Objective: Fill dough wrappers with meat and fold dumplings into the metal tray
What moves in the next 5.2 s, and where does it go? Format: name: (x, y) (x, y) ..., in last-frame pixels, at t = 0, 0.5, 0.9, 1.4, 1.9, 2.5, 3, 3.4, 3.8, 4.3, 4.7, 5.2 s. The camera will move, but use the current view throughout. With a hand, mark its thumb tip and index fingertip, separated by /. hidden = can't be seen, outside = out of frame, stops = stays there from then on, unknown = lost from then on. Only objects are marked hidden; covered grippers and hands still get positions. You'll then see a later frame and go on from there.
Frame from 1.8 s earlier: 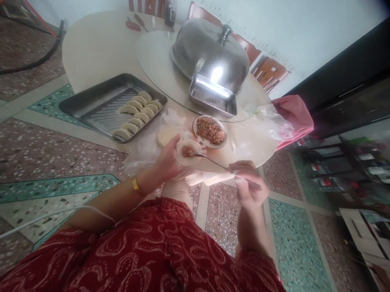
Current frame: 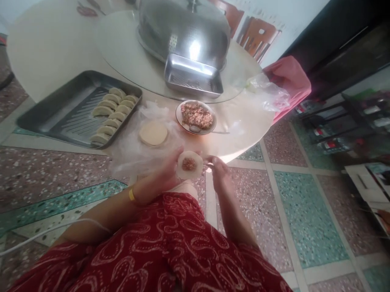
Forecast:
dough wrapper with meat filling: (190, 165) (196, 167) (196, 157) (198, 156) (195, 157) (186, 147) (194, 151) (195, 152) (192, 155) (181, 152) (182, 146) (194, 150)
left hand: (184, 148)/(200, 153) (188, 155)/(199, 157) (186, 148)/(197, 145) (187, 144)/(199, 143) (183, 140)/(201, 145) (169, 132)/(192, 132) (183, 135)/(195, 135) (182, 138)/(200, 139) (183, 139)/(197, 140) (171, 136)/(190, 137) (165, 131)/(186, 130) (180, 134)/(199, 134)
right hand: (214, 157)/(208, 157) (203, 159)/(201, 162) (253, 130)/(245, 125) (256, 130)/(246, 123) (221, 158)/(206, 147) (222, 171)/(206, 157) (243, 126)/(236, 123) (246, 126)/(237, 120) (198, 151)/(185, 138) (184, 162)/(170, 148) (191, 172)/(178, 156) (245, 125)/(236, 125)

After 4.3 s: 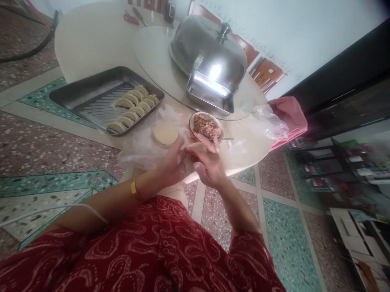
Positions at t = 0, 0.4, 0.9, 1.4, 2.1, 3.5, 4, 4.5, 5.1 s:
dough wrapper with meat filling: (192, 155) (194, 150) (203, 156) (203, 156) (195, 150) (201, 146) (206, 149) (210, 148) (213, 152)
left hand: (186, 139)/(205, 144) (182, 133)/(202, 137) (193, 140)/(210, 144) (190, 139)/(212, 143) (183, 134)/(202, 140) (183, 127)/(209, 133) (187, 127)/(217, 138) (195, 127)/(222, 135) (199, 126)/(224, 140)
right hand: (196, 164)/(185, 149) (200, 176)/(194, 157) (250, 146)/(241, 144) (257, 151)/(246, 141) (193, 176)/(187, 158) (200, 184)/(198, 167) (227, 175)/(213, 164) (205, 182)/(203, 170) (217, 181)/(215, 172)

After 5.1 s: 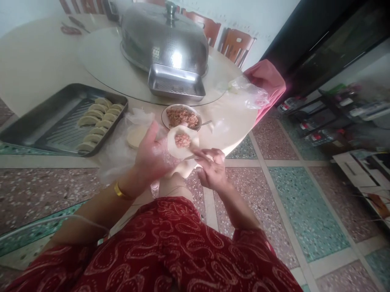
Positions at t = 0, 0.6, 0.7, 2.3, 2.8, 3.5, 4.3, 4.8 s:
dough wrapper with meat filling: (182, 141) (193, 144) (191, 144) (181, 158) (181, 160) (187, 150) (185, 152) (184, 152)
left hand: (157, 120)/(188, 126) (170, 118)/(200, 128) (170, 118)/(198, 128) (189, 164)/(186, 163) (187, 154)/(190, 160) (183, 144)/(187, 133) (182, 151)/(182, 131) (176, 146)/(182, 146)
right hand: (197, 168)/(191, 160) (228, 147)/(228, 139) (231, 142)/(229, 134) (180, 168)/(177, 169) (181, 163)/(178, 163) (184, 155)/(183, 141) (182, 154)/(179, 148) (186, 150)/(182, 149)

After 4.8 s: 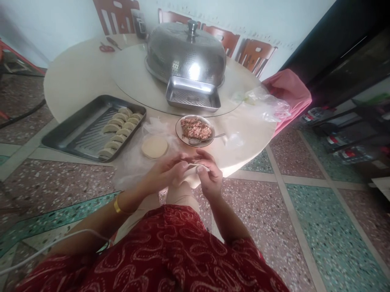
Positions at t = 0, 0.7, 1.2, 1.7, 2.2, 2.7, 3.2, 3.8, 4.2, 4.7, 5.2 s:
dough wrapper with meat filling: (196, 168) (182, 168) (179, 169) (175, 167) (171, 170) (173, 170) (170, 167) (166, 167) (165, 166) (163, 164) (162, 162)
left hand: (188, 162)/(194, 161) (178, 168)/(178, 169) (174, 170)/(175, 173) (170, 170)/(169, 169) (166, 168)/(165, 172) (168, 166)/(169, 173) (165, 170)/(173, 165) (165, 168)/(163, 172) (166, 168)/(167, 166) (170, 166)/(174, 155) (165, 162)/(168, 156)
right hand: (197, 167)/(194, 164) (187, 171)/(182, 169) (179, 173)/(178, 167) (181, 168)/(175, 165) (176, 172)/(171, 171) (175, 172)/(171, 170) (177, 168)/(170, 162) (175, 169)/(170, 165) (173, 167)/(168, 163) (171, 158)/(162, 151) (180, 160)/(172, 155)

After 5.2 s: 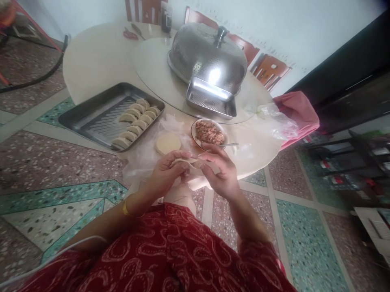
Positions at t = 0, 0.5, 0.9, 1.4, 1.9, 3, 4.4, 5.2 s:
dough wrapper with meat filling: (185, 163) (189, 166) (190, 167) (190, 167) (191, 167) (195, 167) (199, 167) (210, 190)
left hand: (188, 163)/(189, 158) (193, 168)/(190, 164) (195, 168)/(190, 168) (195, 169)/(190, 166) (191, 165)/(194, 165) (199, 170)/(197, 167) (203, 168)/(200, 164) (213, 193)/(214, 197)
right hand: (202, 164)/(198, 158) (203, 164)/(198, 161) (204, 163)/(199, 162) (202, 165)/(194, 165) (208, 167)/(204, 163) (205, 165)/(199, 165) (205, 169)/(204, 164) (227, 162)/(198, 151)

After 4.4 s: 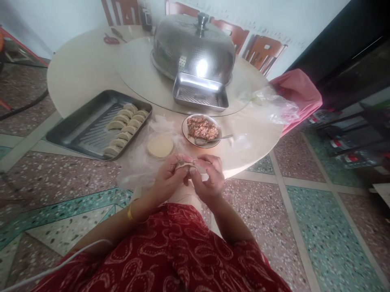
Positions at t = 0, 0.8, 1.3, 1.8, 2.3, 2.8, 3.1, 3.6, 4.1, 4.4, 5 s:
dough wrapper with meat filling: (187, 166) (202, 188) (206, 191) (211, 189) (212, 191) (209, 189) (210, 191) (208, 191) stops
left hand: (191, 167)/(188, 163) (205, 191)/(207, 195) (210, 189)/(211, 195) (214, 198)/(208, 197) (215, 201)/(218, 193) (210, 185)/(207, 188) (213, 189)/(211, 190) (213, 192)/(208, 192) (212, 197)/(207, 196) (212, 197)/(205, 198) (204, 186)/(203, 187)
right hand: (194, 168)/(191, 163) (218, 157)/(187, 150) (216, 161)/(193, 154) (217, 164)/(204, 158) (221, 165)/(206, 154) (221, 162)/(202, 153) (222, 163)/(203, 152) (219, 164)/(201, 154) (217, 164)/(201, 157) (220, 164)/(201, 158) (220, 167)/(205, 152)

